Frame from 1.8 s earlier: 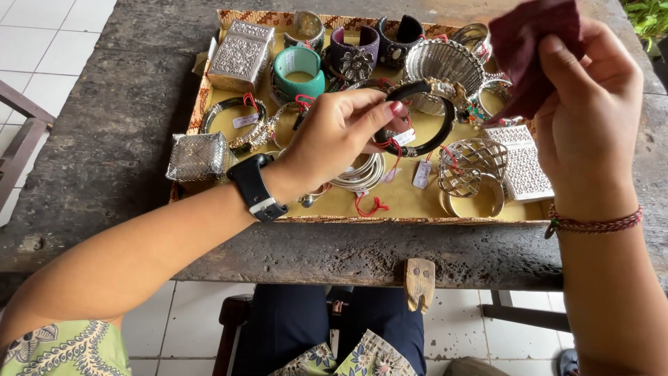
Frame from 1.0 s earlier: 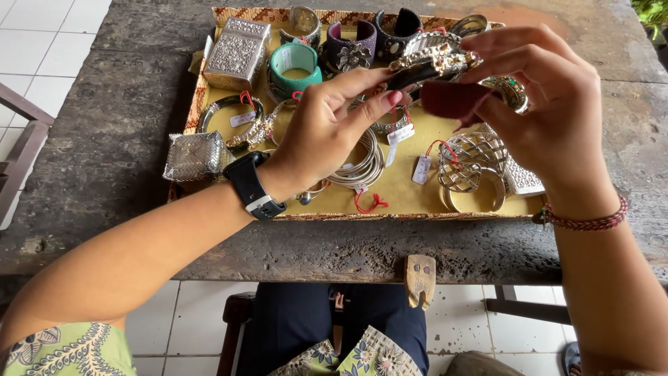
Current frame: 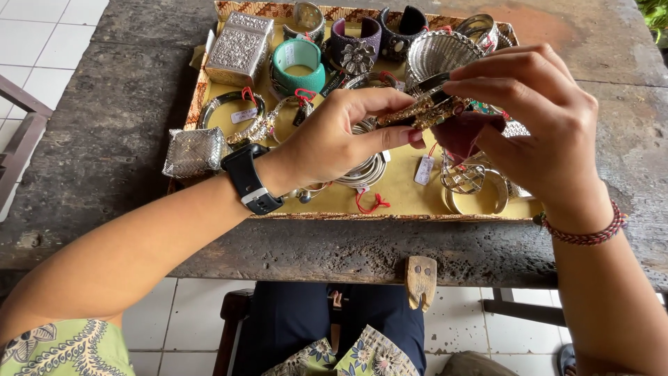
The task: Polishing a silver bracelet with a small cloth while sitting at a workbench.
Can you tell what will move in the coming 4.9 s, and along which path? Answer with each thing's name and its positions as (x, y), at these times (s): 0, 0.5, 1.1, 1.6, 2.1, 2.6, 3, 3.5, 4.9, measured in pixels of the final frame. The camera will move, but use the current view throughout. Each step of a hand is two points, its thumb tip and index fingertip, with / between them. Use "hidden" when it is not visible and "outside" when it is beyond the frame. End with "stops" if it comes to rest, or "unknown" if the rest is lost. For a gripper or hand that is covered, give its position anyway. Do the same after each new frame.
black and silver ornate bracelet: (421, 104) (424, 107) (427, 119) (422, 114) (429, 113) (427, 106) (422, 97) (424, 116) (431, 105)
maroon polishing cloth: (464, 135) (455, 145) (451, 152) (456, 137) (449, 149) (449, 149) (461, 138) (445, 147) (467, 111)
left hand: (416, 140)/(433, 113) (416, 149)/(425, 111) (418, 157)/(435, 121) (409, 140)/(427, 104) (415, 151)/(434, 109) (409, 153)/(422, 112) (411, 147)/(424, 104) (414, 141)/(431, 105) (400, 104)/(430, 100)
right hand: (488, 97)/(452, 91) (439, 123)/(445, 101) (440, 132)/(447, 105) (457, 113)/(448, 88) (450, 121)/(450, 99) (430, 137)/(448, 96) (455, 108)/(445, 97) (472, 116)/(448, 94) (469, 100)/(461, 92)

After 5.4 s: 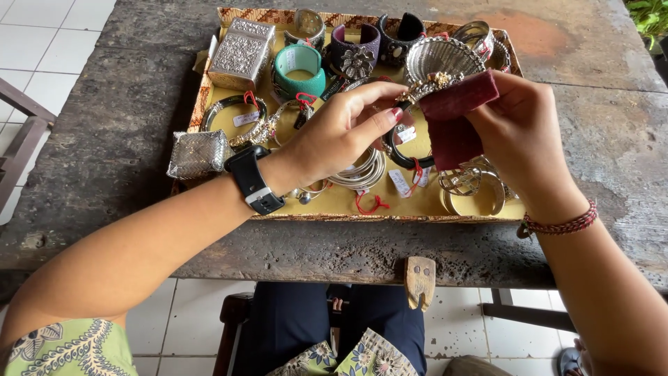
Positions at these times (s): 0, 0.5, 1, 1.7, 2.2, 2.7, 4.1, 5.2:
black and silver ornate bracelet: (426, 118) (424, 122) (418, 114) (427, 107) (425, 93) (414, 99) (422, 102) (420, 110)
maroon polishing cloth: (457, 117) (459, 119) (456, 115) (466, 110) (529, 77) (475, 118) (435, 132) (441, 138)
left hand: (397, 115)/(411, 92) (426, 183)/(416, 70) (418, 173)/(415, 61) (405, 118)/(421, 106) (406, 130)/(409, 89) (399, 132)/(404, 100) (416, 153)/(406, 133) (411, 158)/(404, 145)
right hand: (454, 95)/(448, 103) (453, 99)/(449, 101) (464, 105)/(444, 92) (478, 98)/(471, 71) (518, 63)/(529, 72) (466, 132)/(460, 128) (427, 155)/(450, 125) (437, 156)/(445, 129)

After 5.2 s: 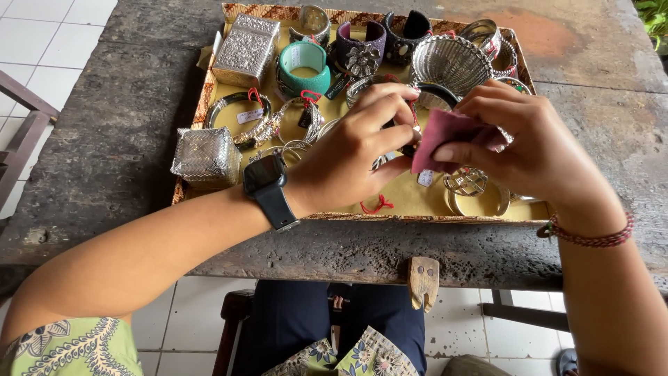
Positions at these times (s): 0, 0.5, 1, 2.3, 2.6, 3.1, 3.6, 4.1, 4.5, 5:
black and silver ornate bracelet: (426, 111) (426, 120) (424, 114) (421, 111) (417, 125) (416, 117) (411, 106) (410, 112) (419, 111) (421, 107)
maroon polishing cloth: (447, 139) (460, 141) (445, 135) (441, 139) (454, 125) (465, 125) (488, 111) (471, 118) (463, 129) (458, 133)
left hand: (416, 159)/(409, 146) (417, 161)/(413, 145) (412, 157)/(408, 143) (410, 160)/(405, 145) (419, 152)/(414, 127) (418, 137)/(407, 118) (408, 117)/(372, 138) (407, 112)/(387, 140) (411, 116)/(370, 143) (414, 124)/(374, 145)
right hand: (442, 158)/(451, 130) (452, 149)/(431, 151) (445, 157)/(451, 143) (426, 166)/(450, 143) (451, 133)/(452, 139) (462, 120)/(443, 103) (483, 101)/(471, 98) (480, 105)/(476, 109) (462, 112)/(458, 92) (465, 117)/(466, 101)

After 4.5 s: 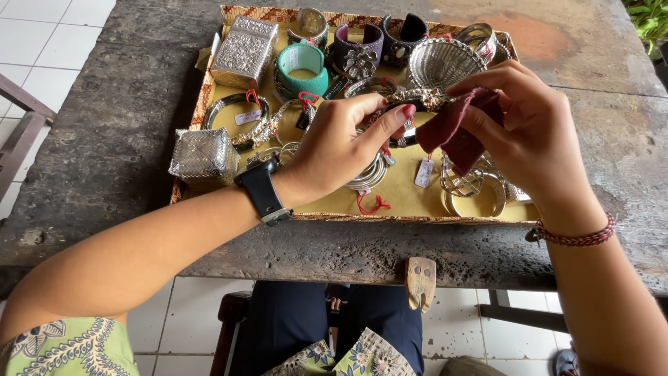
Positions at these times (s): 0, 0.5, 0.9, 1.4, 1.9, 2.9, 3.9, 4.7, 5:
black and silver ornate bracelet: (415, 111) (418, 107) (418, 106) (416, 106) (410, 95) (431, 104) (413, 117) (418, 132) (431, 150)
maroon polishing cloth: (459, 128) (454, 133) (456, 134) (453, 124) (468, 112) (475, 119) (455, 134) (470, 136) (466, 142)
left hand: (407, 116)/(368, 142) (411, 124)/(371, 144) (413, 125)/(390, 134) (401, 112)/(414, 85) (375, 83)/(388, 76) (402, 108)/(413, 99) (397, 126)/(400, 86) (397, 140)/(417, 107) (409, 144)/(432, 115)
right hand: (458, 112)/(454, 92) (461, 117)/(461, 101) (456, 117)/(462, 100) (465, 96)/(453, 85) (475, 98)/(463, 92) (478, 100)/(469, 74) (458, 121)/(444, 107) (470, 133)/(444, 132) (445, 149)/(439, 144)

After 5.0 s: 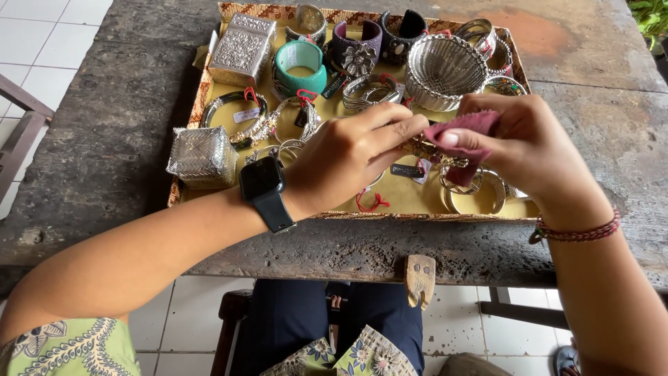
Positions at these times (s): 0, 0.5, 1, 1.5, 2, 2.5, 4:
black and silver ornate bracelet: (430, 148) (424, 125) (433, 120) (430, 112) (429, 115) (428, 114) (432, 120)
maroon polishing cloth: (464, 141) (471, 115) (523, 78) (503, 89) (485, 112) (490, 104) (476, 121)
left hand: (407, 143)/(430, 113) (408, 141)/(416, 102) (406, 139)/(412, 94) (408, 134)/(404, 89) stops
right hand: (443, 147)/(437, 143) (470, 125)/(454, 131) (523, 72)/(517, 80) (487, 100)/(483, 93) (475, 103)/(468, 106) (497, 100)/(484, 80) (457, 124)/(469, 119)

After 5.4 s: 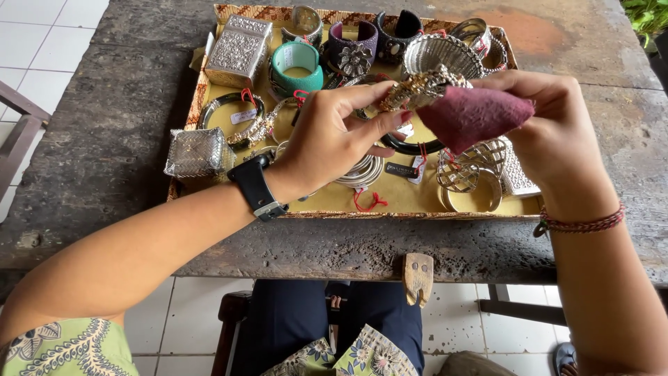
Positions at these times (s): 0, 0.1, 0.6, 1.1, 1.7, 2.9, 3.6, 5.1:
black and silver ornate bracelet: (424, 107) (425, 102) (428, 98) (426, 93) (418, 96) (402, 85) (406, 93) (410, 94)
maroon polishing cloth: (473, 117) (469, 132) (468, 127) (467, 130) (463, 128) (498, 87) (452, 145) (433, 133)
left hand: (401, 124)/(400, 83) (396, 113)/(398, 91) (394, 109)/(404, 90) (393, 103)/(405, 103) (392, 98)/(398, 119) (375, 92)/(388, 95) (381, 101)/(392, 105) (389, 104)/(393, 126)
right hand: (474, 113)/(472, 98) (472, 135)/(456, 84) (459, 122)/(459, 75) (464, 123)/(465, 72) (460, 132)/(446, 121) (490, 91)/(511, 99) (463, 135)/(452, 125) (440, 128)/(441, 124)

